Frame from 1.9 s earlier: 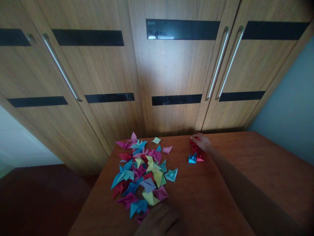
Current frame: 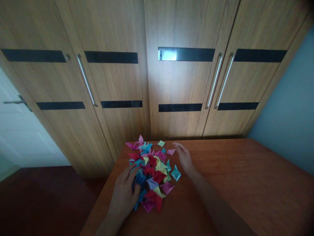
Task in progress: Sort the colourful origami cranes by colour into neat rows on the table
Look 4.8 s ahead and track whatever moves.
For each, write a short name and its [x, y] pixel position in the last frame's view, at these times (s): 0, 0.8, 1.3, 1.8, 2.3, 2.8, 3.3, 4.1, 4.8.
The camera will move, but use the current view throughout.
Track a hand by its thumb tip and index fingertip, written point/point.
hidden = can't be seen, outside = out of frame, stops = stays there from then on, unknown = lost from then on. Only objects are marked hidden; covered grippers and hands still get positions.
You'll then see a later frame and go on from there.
teal origami crane: [176, 173] [176, 173] [176, 173] [173, 172] [171, 163] stops
light pink origami crane: [171, 152] [163, 150] [164, 152] [164, 152] [164, 152] hidden hidden hidden hidden
right hand: [176, 145]/[173, 144] [164, 142]/[163, 142] [174, 155]/[173, 154] [180, 177]/[175, 167] [186, 164]/[184, 157] [185, 165]/[181, 162] [184, 165]/[180, 163] [184, 165]/[180, 163] [184, 166]/[179, 165]

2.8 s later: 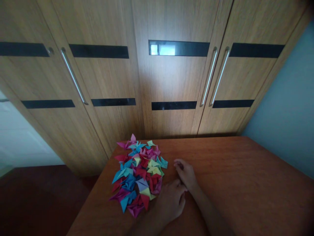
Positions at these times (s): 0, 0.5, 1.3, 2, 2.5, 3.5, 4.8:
right hand: [177, 165]/[173, 162] [176, 165]/[172, 163] [176, 165]/[172, 163] [176, 167]/[171, 165] [176, 165]/[175, 169] [177, 165]/[178, 171] [177, 164]/[178, 170]

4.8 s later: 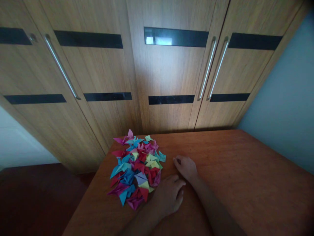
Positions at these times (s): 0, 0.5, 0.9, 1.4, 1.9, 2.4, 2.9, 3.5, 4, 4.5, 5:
red origami crane: [144, 193] [144, 193] [144, 193] [144, 193] [144, 193] [144, 193] [146, 189] [147, 190] [152, 167] [169, 160] [175, 159]
left hand: [181, 192]/[187, 187] [162, 194]/[171, 189] [129, 194]/[135, 187] [123, 203]/[130, 193] [124, 207]/[132, 200] [135, 198]/[139, 191] [140, 190]/[144, 185] [139, 187]/[143, 184] [150, 163]/[153, 160] [162, 160]/[165, 159] [169, 165]/[174, 164]
right hand: [175, 158]/[176, 164] [176, 157]/[177, 163] [176, 158]/[176, 163] [176, 158]/[177, 164] [176, 158]/[177, 164] [175, 158]/[177, 164] [175, 158]/[176, 164] [175, 158]/[176, 164] [166, 170]/[163, 157] [173, 156]/[169, 155] [177, 152]/[174, 154]

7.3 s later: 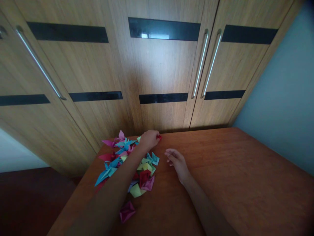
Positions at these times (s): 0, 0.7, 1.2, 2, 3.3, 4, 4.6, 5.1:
red origami crane: [145, 176] [145, 176] [145, 175] [158, 171] [166, 137] stops
left hand: [159, 139]/[159, 138] [139, 194]/[144, 189] [136, 191]/[144, 189] [150, 177]/[157, 175] [165, 136]/[165, 139] [161, 136]/[162, 136] [112, 184]/[117, 174] [126, 181]/[131, 172]
right hand: [168, 154]/[167, 152] [165, 159]/[164, 157] [167, 158]/[165, 156] [161, 164]/[158, 165] [168, 155]/[165, 158] [168, 156]/[165, 159] [163, 174]/[155, 163] [158, 179]/[149, 165]

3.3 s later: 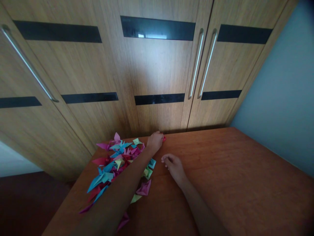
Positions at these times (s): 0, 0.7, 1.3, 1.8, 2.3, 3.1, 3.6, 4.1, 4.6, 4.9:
red origami crane: [114, 185] [114, 185] [114, 185] [118, 187] [121, 188] [129, 171] [148, 167] [157, 166] [162, 161] [168, 137]
left hand: [162, 138]/[162, 141] [157, 139]/[159, 138] [105, 191]/[110, 180] [120, 187]/[126, 177] [125, 191]/[132, 180] [132, 169]/[132, 162] [149, 166]/[149, 162] [146, 168]/[149, 167] [157, 164]/[163, 163] [167, 138]/[169, 140]
right hand: [165, 158]/[162, 161] [165, 159]/[162, 162] [160, 178]/[151, 166] [154, 183]/[145, 169] [154, 183]/[145, 168] [156, 165]/[153, 161] [154, 167]/[154, 163] [163, 160]/[160, 161] [167, 155]/[164, 155] [164, 162]/[160, 159]

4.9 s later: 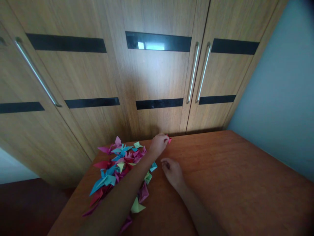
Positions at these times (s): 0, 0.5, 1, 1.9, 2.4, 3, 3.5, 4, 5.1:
red origami crane: [126, 173] [126, 173] [126, 173] [126, 173] [126, 173] [126, 173] [126, 170] [144, 171] [178, 144]
left hand: [167, 141]/[170, 143] [170, 141]/[172, 144] [171, 141]/[172, 143] [173, 140]/[174, 143] [163, 143]/[165, 140] [117, 183]/[122, 176] [125, 178]/[126, 179] [138, 176]/[143, 175] [176, 145]/[178, 146]
right hand: [165, 164]/[161, 162] [164, 166]/[159, 165] [164, 166]/[159, 165] [164, 166]/[160, 168] [163, 166]/[158, 165] [157, 176]/[151, 173] [159, 174]/[153, 171] [161, 163]/[157, 162] [178, 155]/[178, 152]

